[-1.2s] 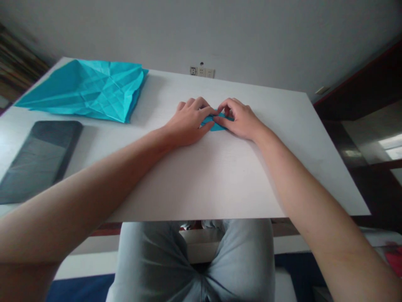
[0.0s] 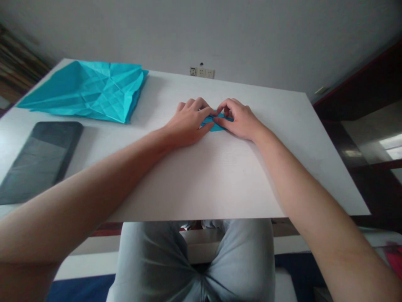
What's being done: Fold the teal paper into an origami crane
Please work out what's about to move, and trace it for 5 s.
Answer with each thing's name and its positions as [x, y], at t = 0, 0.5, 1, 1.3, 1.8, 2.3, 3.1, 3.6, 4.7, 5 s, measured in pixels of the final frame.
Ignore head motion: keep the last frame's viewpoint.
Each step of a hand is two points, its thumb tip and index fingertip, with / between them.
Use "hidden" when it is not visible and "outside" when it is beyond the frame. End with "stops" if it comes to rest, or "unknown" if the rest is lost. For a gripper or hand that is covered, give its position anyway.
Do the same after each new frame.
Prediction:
left hand: [210, 124]/[216, 115] [210, 124]/[215, 115] [210, 124]/[215, 116] [210, 124]/[216, 115] [210, 124]/[215, 116] [211, 123]/[215, 116] [209, 118]/[215, 116] [206, 119]/[214, 117] [215, 133]/[207, 115] [212, 128]/[210, 114]
right hand: [210, 119]/[216, 113] [212, 120]/[216, 113] [212, 120]/[216, 114] [210, 119]/[215, 113] [210, 120]/[216, 113] [212, 120]/[216, 114] [211, 120]/[216, 115] [213, 119]/[216, 115] [214, 128]/[215, 114] [215, 120]/[216, 115]

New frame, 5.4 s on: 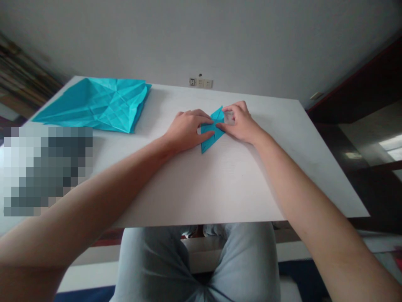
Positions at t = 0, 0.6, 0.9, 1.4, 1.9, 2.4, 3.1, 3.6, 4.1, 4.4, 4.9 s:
small folded teal origami paper: [213, 129] [215, 123] [214, 113] [218, 111] [212, 128] [213, 126] [212, 127] [212, 130] [213, 131] stops
left hand: [211, 131]/[215, 127] [208, 127]/[207, 109] [218, 113]/[211, 118] [203, 112]/[208, 112] [210, 134]/[218, 132] [213, 131]/[210, 132] [207, 128]/[209, 119] [208, 129]/[211, 123] [208, 130]/[213, 122] [208, 130]/[213, 127] [210, 129]/[212, 130]
right hand: [214, 127]/[220, 113] [211, 122]/[219, 120] [213, 109]/[216, 107] [228, 95]/[229, 93] [209, 130]/[217, 125] [209, 142]/[215, 131] [211, 127]/[214, 123] [210, 128]/[214, 123] [210, 121]/[217, 125] [209, 124]/[217, 126] [211, 128]/[216, 127]

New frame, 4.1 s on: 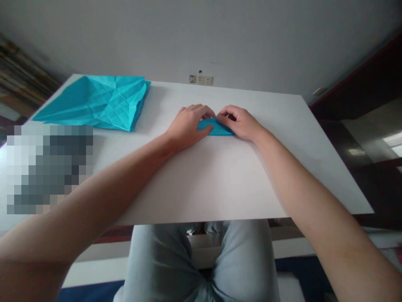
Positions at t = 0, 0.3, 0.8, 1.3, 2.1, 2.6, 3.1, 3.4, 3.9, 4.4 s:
left hand: [209, 126]/[214, 119] [209, 127]/[214, 124] [211, 125]/[213, 127] stops

